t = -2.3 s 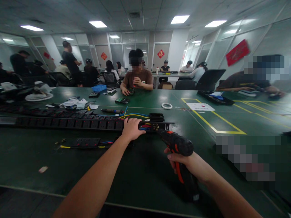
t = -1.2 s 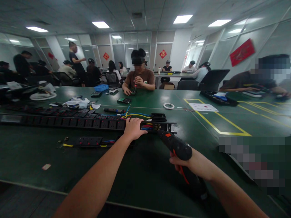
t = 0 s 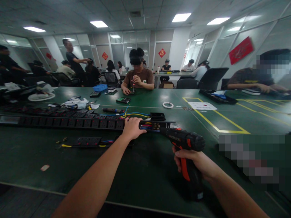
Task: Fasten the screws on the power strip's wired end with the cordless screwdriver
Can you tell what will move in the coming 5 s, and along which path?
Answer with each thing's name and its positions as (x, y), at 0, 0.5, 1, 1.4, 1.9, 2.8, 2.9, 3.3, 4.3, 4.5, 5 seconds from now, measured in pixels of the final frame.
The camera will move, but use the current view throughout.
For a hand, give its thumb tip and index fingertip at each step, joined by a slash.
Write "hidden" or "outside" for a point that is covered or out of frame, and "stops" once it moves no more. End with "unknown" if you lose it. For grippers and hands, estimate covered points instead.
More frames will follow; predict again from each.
left hand: (146, 130)/(143, 120) (146, 130)/(143, 120) (146, 130)/(143, 121) (146, 130)/(143, 121) (146, 130)/(143, 120) (146, 130)/(143, 120) (146, 130)/(143, 120) (148, 129)/(140, 120) (146, 124)/(140, 123) (146, 124)/(139, 125) (145, 121)/(140, 121)
right hand: (175, 153)/(175, 153) (176, 153)/(173, 151) (175, 151)/(171, 151) (175, 151)/(174, 154) (176, 153)/(175, 153) (178, 152)/(174, 152) (180, 152)/(174, 151) (180, 152)/(174, 149) (180, 152)/(173, 149) (179, 152)/(173, 149) (180, 150)/(175, 146)

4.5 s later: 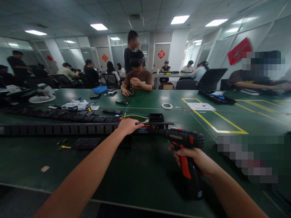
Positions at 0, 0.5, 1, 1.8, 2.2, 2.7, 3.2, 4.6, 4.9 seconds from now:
black and orange cordless screwdriver: (186, 149) (186, 147) (183, 139) (184, 144) (185, 143) (184, 144) (185, 145) (183, 145) (180, 147)
left hand: (144, 124)/(138, 126) (144, 122)/(139, 122) (145, 124)/(139, 121) (144, 131)/(139, 121) stops
right hand: (176, 152)/(171, 149) (177, 150)/(172, 146) (173, 145)/(170, 143) (175, 146)/(172, 145) (176, 146)/(173, 145) (173, 146)/(172, 147) (174, 145)/(172, 148) (172, 148)/(169, 146) (167, 147)/(166, 147)

